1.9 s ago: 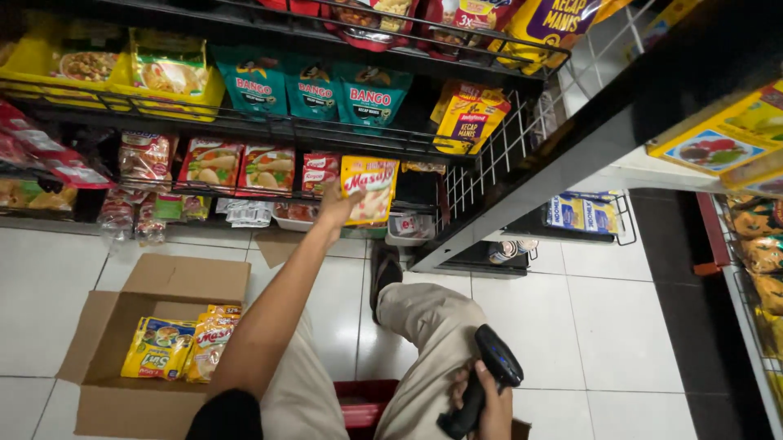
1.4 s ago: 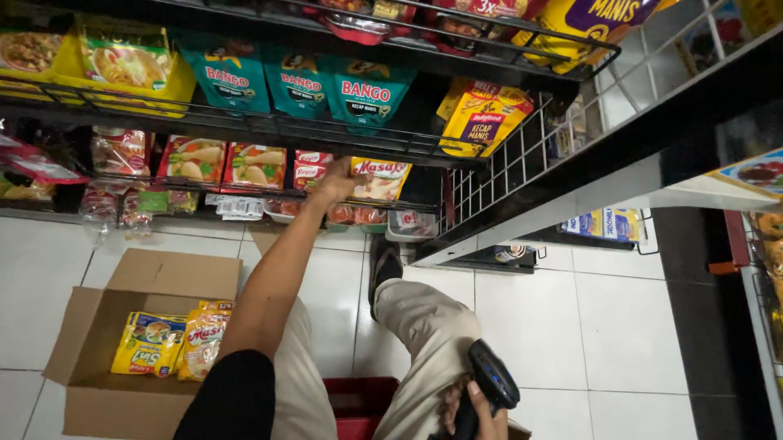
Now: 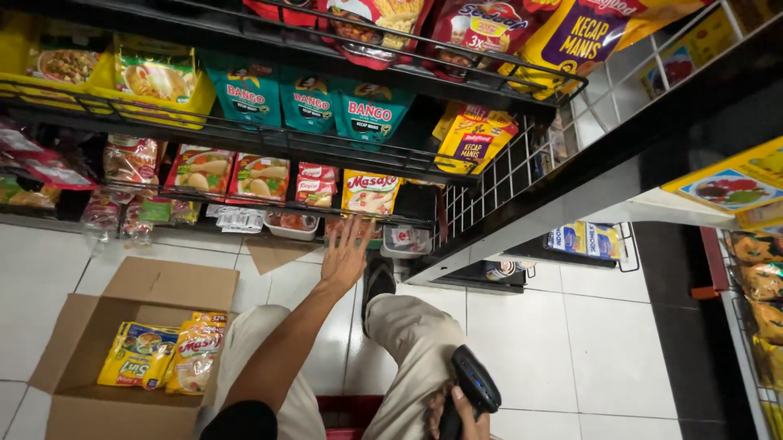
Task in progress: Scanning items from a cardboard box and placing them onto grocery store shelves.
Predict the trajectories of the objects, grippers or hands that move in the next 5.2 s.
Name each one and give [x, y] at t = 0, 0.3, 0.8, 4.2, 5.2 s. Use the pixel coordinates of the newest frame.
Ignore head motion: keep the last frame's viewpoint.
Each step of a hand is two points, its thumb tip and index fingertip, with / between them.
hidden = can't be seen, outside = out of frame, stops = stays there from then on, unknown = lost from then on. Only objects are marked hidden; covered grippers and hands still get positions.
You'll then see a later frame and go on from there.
yellow Masako seasoning packet: [197, 357] [197, 357] [197, 357] [162, 359] [212, 383]
black handheld barcode scanner: [470, 390] [468, 389] [468, 391] [447, 310] [345, 369]
left hand: [361, 257]/[371, 220] [363, 255]/[371, 216] [369, 248]/[371, 213] [207, 366]/[200, 369] [207, 358]/[244, 338]
right hand: [456, 391]/[447, 389] [454, 391]/[447, 385] [455, 393]/[446, 390] [443, 331]/[433, 336] [311, 381]/[327, 363]

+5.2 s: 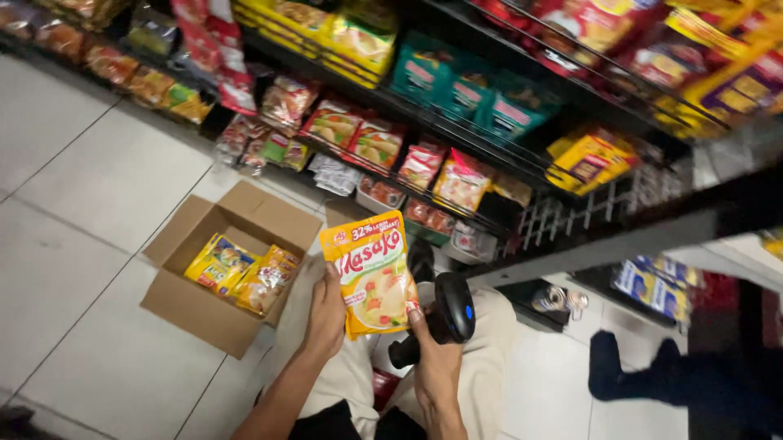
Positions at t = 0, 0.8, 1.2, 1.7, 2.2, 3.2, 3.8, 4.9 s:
yellow Masako seasoning packet: [371, 274] [408, 311] [411, 335] [393, 257] [403, 265] [443, 318] [508, 311] [512, 217]
black handheld barcode scanner: [445, 315] [471, 360] [398, 394] [453, 391] [429, 387] [461, 349] [561, 373] [548, 388]
left hand: [331, 268]/[358, 265] [363, 295]/[386, 298] [395, 333]/[415, 340] [390, 284]/[397, 256] [371, 267]/[406, 256] [426, 333]/[437, 316] [485, 317]/[484, 300] [509, 207]/[501, 192]
right hand: [415, 315]/[428, 306] [433, 359]/[445, 342] [414, 395]/[417, 373] [430, 406]/[432, 394] [412, 408]/[418, 388] [439, 369]/[448, 366] [555, 367]/[545, 358] [547, 385]/[526, 376]

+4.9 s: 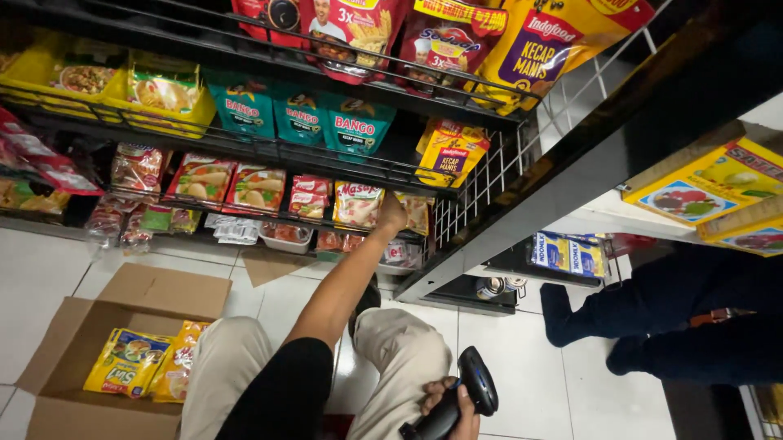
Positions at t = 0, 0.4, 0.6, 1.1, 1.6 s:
yellow Masako seasoning packet: [414, 214] [411, 211] [409, 211] [410, 211] [399, 208]
left hand: [409, 204]/[399, 191] [424, 244]/[421, 228] [422, 243]/[416, 230] [423, 235]/[411, 227] [398, 261]/[392, 234]

